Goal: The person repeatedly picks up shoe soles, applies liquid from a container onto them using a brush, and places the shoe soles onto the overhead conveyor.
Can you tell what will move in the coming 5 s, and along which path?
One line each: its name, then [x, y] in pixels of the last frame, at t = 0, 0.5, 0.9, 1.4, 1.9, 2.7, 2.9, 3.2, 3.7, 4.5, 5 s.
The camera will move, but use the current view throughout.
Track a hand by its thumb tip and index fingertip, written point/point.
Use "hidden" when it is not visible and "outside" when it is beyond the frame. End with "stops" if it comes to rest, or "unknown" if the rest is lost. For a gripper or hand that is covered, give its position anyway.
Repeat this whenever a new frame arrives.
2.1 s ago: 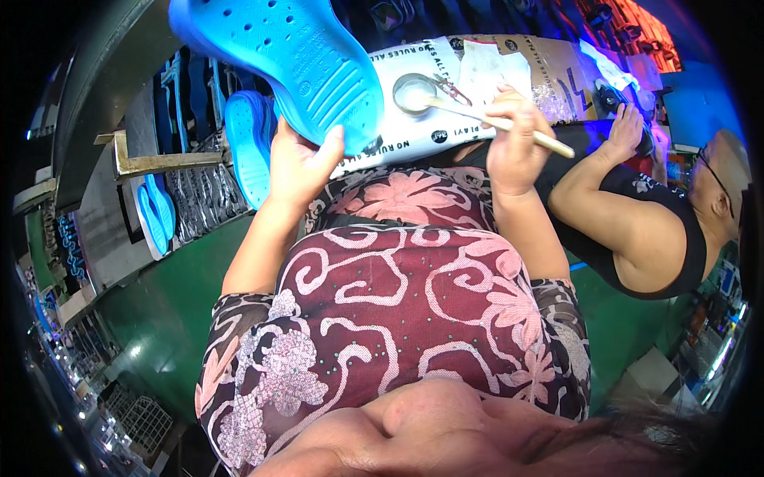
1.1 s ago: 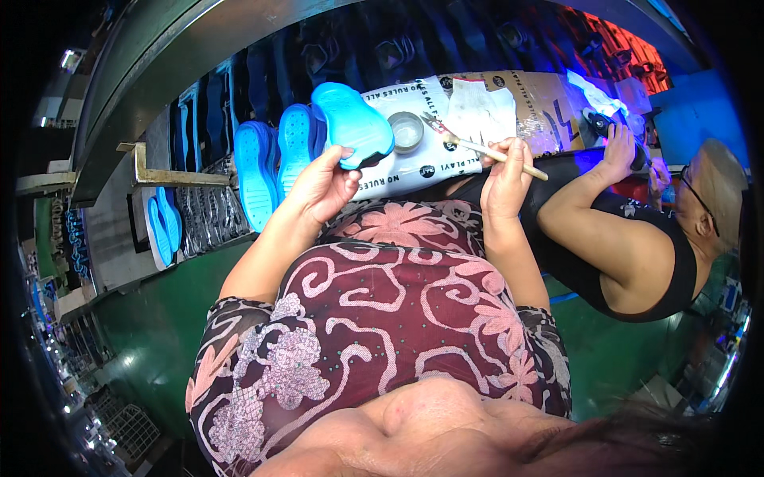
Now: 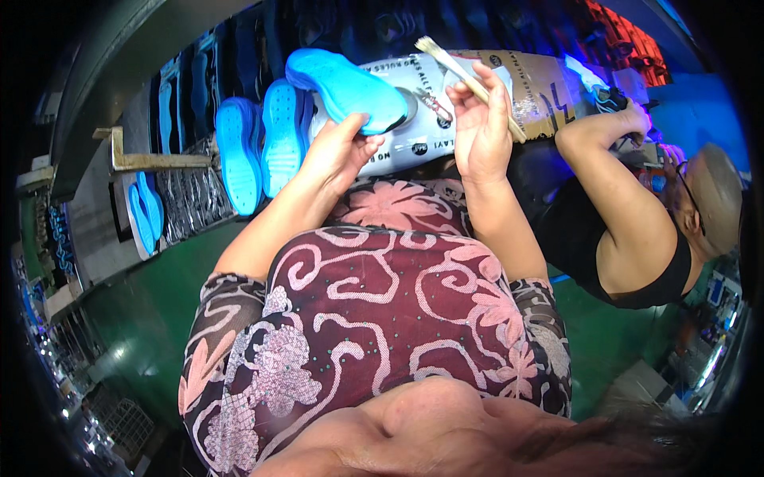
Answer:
wooden-handled brush: [472, 83] [474, 135] [466, 138] [452, 132] [455, 137] [432, 156] [425, 161] [433, 158] [429, 157] [426, 157] [422, 155]
stack of blue shoe soles: [349, 91] [544, 10] hidden hidden hidden hidden hidden hidden hidden hidden hidden
stack of blue shoe soles: [239, 155] [239, 155] [239, 155] [230, 161] [233, 166] [291, 81] [296, 85] [295, 86] [297, 91] [286, 87] [294, 90]
left hand: [365, 116]/[367, 111] [506, 30]/[508, 15] outside [228, 189]/[214, 175] [218, 192]/[213, 190] [329, 143]/[315, 122] [333, 144]/[318, 121] [332, 150]/[317, 126] [334, 153]/[319, 128] [334, 147]/[318, 120] [334, 144]/[319, 116]
right hand: [502, 90]/[474, 69] [488, 131]/[468, 124] [480, 135]/[460, 130] [473, 123]/[449, 124] [475, 126]/[453, 131] [425, 143]/[415, 149] [412, 149]/[409, 154] [421, 146]/[415, 153] [416, 144]/[412, 153] [417, 144]/[408, 152] [416, 136]/[412, 146]

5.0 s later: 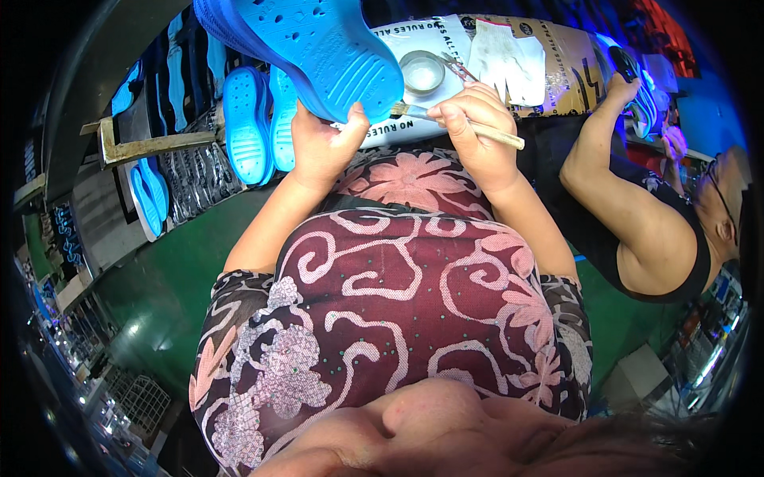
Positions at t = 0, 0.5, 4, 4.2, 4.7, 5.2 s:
wooden-handled brush: [458, 123] [500, 121] [490, 123] [492, 121] [510, 119] [512, 123]
stack of blue shoe soles: [310, 48] [260, 22] hidden hidden hidden hidden
left hand: [357, 106]/[339, 74] [335, 97]/[315, 60] unknown
right hand: [454, 103]/[446, 112] [497, 100]/[482, 107] [485, 105]/[476, 99] [487, 103]/[480, 100] [508, 102]/[501, 94] [508, 105]/[514, 102]

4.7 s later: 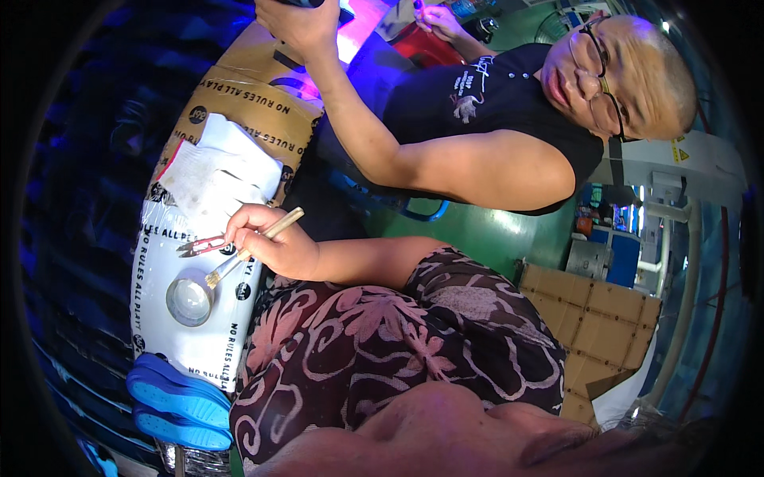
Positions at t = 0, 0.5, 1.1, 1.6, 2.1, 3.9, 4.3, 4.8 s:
wooden-handled brush: [254, 244] [259, 240] [253, 248] [244, 246] [255, 244] [210, 246] [229, 338] [226, 365]
stack of blue shoe soles: [179, 391] [179, 391] [179, 391] [179, 391] [179, 391] [151, 389] [123, 392] [128, 397]
left hand: [113, 362]/[87, 327] [110, 350]/[80, 317] [126, 373]/[87, 343] [114, 390]/[69, 362] unknown
right hand: [241, 237]/[233, 240] [245, 231]/[244, 227] [241, 237]/[239, 239] [234, 235]/[232, 246] [258, 217]/[253, 238] [197, 238]/[198, 248] [216, 330]/[213, 333] [215, 369]/[218, 361]

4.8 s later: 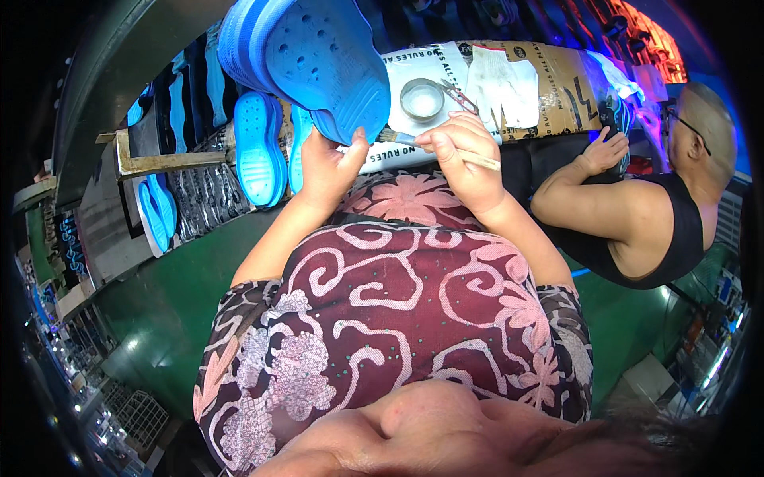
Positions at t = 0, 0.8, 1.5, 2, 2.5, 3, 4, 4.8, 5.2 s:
wooden-handled brush: [439, 148] [439, 155] [441, 152] [451, 145] [490, 141] [504, 150] [477, 137] [440, 144] [441, 144]
stack of blue shoe soles: [313, 66] [309, 68] [313, 67] [314, 67] [291, 21] hidden hidden hidden hidden
stack of blue shoe soles: [259, 149] [259, 149] [259, 149] [259, 149] [259, 149] [259, 149] [254, 140] [298, 60] [309, 68]
left hand: [361, 131]/[353, 115] [360, 134]/[348, 117] [364, 133]/[353, 113] [364, 133]/[350, 111] [347, 123]/[315, 84] unknown
right hand: [438, 135]/[429, 143] [433, 146]/[429, 150] [439, 141]/[429, 147] [447, 129]/[440, 138] [493, 125]/[476, 133] [516, 134]/[494, 142] [482, 118]/[464, 130] [438, 125]/[429, 135] [431, 129]/[428, 138]

